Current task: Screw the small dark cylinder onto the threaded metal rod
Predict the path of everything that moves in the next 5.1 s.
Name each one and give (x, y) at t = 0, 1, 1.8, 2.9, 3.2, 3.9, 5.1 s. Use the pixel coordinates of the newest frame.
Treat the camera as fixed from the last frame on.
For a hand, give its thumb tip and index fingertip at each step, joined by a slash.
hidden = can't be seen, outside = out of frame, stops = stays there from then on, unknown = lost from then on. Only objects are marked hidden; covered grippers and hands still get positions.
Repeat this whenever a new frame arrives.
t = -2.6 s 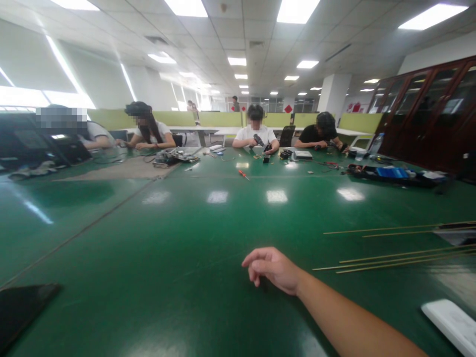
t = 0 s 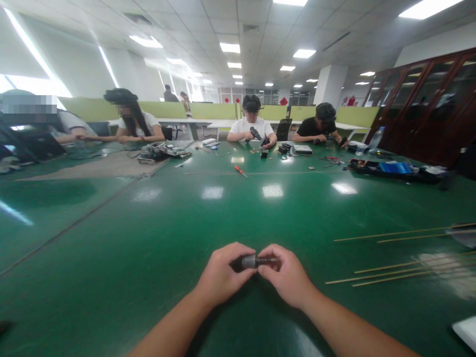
right hand: (261, 269)/(259, 262) (261, 264)/(261, 267) (262, 265)/(262, 267) (262, 265)/(263, 267) (262, 264)/(263, 266) (263, 261)/(264, 263) (267, 256)/(268, 260)

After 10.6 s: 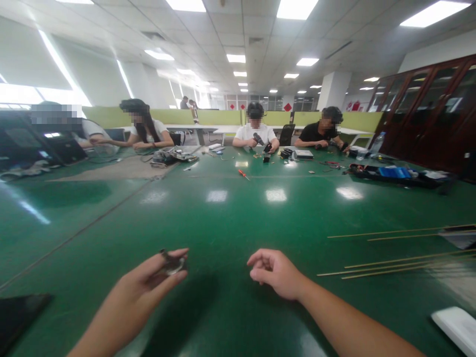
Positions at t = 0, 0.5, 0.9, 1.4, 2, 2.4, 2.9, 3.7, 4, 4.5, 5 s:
dark metal cylinder with threaded rod: (173, 264) (244, 253) stops
left hand: (200, 268)/(201, 251) (248, 259)/(249, 249) (250, 262)/(253, 250) (249, 260)/(252, 248) stops
right hand: (251, 276)/(250, 266) (262, 263)/(262, 238) (261, 264)/(258, 253) (259, 263)/(255, 256) (259, 262)/(256, 258) (259, 260)/(256, 258) (259, 259)/(256, 257) stops

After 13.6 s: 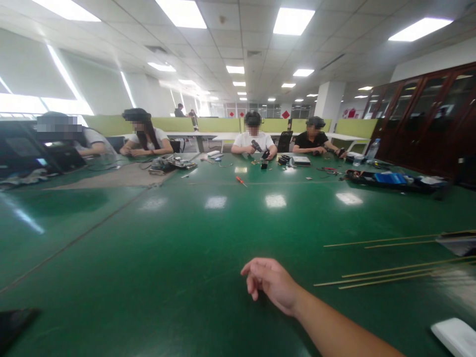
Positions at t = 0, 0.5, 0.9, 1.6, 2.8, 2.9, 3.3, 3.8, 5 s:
dark metal cylinder with threaded rod: hidden (187, 283) (236, 263) (243, 269) stops
right hand: (250, 265)/(244, 276) (249, 272)/(247, 271) (259, 276)/(256, 249) (255, 275)/(251, 266) unknown

